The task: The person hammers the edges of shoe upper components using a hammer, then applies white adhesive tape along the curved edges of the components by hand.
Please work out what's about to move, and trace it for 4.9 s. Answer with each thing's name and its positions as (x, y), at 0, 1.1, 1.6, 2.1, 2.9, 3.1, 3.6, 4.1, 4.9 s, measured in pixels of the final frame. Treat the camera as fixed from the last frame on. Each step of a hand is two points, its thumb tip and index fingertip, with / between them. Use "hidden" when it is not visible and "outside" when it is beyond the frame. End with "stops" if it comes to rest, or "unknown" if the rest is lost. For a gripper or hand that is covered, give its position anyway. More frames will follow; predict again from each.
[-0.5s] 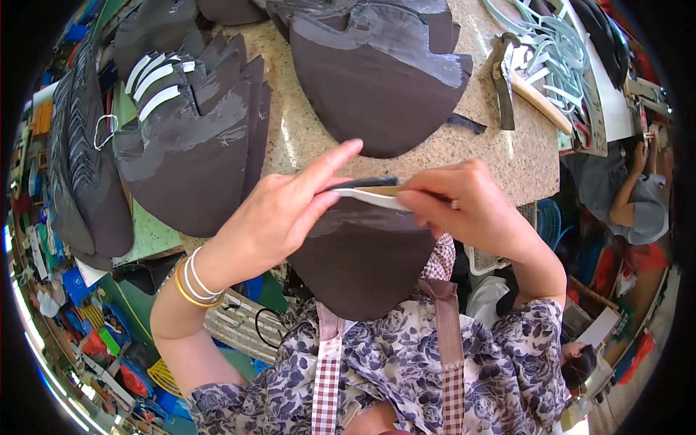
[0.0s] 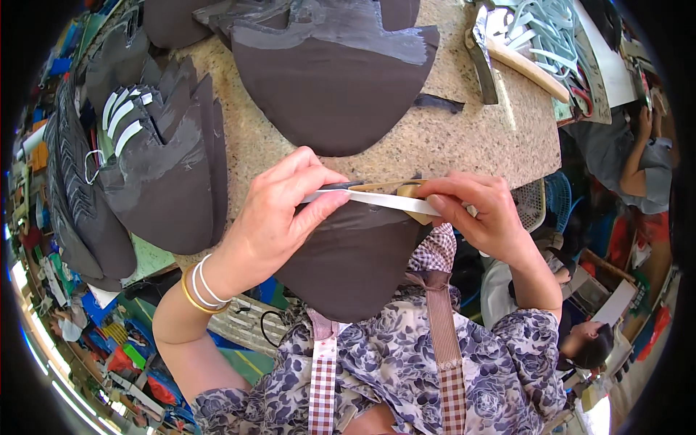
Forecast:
dark brown shoe upper piece: (348, 259) (156, 198) (156, 198) (156, 198) (156, 198) (156, 198) (156, 198) hidden hidden
dark brown shoe upper piece: (332, 76) (332, 76) (334, 88) (344, 243) (342, 250) (346, 247) (346, 269) (158, 188) (158, 188)
dark brown shoe upper piece: hidden hidden hidden (308, 35) (308, 35) (308, 35) (308, 35) (308, 35) (342, 259)
white adhesive tape strip with tan backing: (391, 201) (552, 133) (597, 264) (322, 198) (365, 206) (379, 201) (386, 222) (601, 276) (325, 194)
left hand: (339, 200)/(339, 185) (109, 123)/(91, 85) (306, 31)/(298, 4) (316, 212)/(305, 147) (298, 203)/(323, 175) (322, 195)/(326, 179) (331, 223)/(322, 214) outside (321, 209)/(309, 151)
right hand: (433, 200)/(426, 193) (543, 167)/(541, 164) (632, 273)/(620, 259) (347, 188)/(335, 187) (403, 197)/(395, 196) (427, 197)/(419, 194) (362, 224)/(372, 218) (651, 335)/(649, 327) (352, 194)/(344, 191)

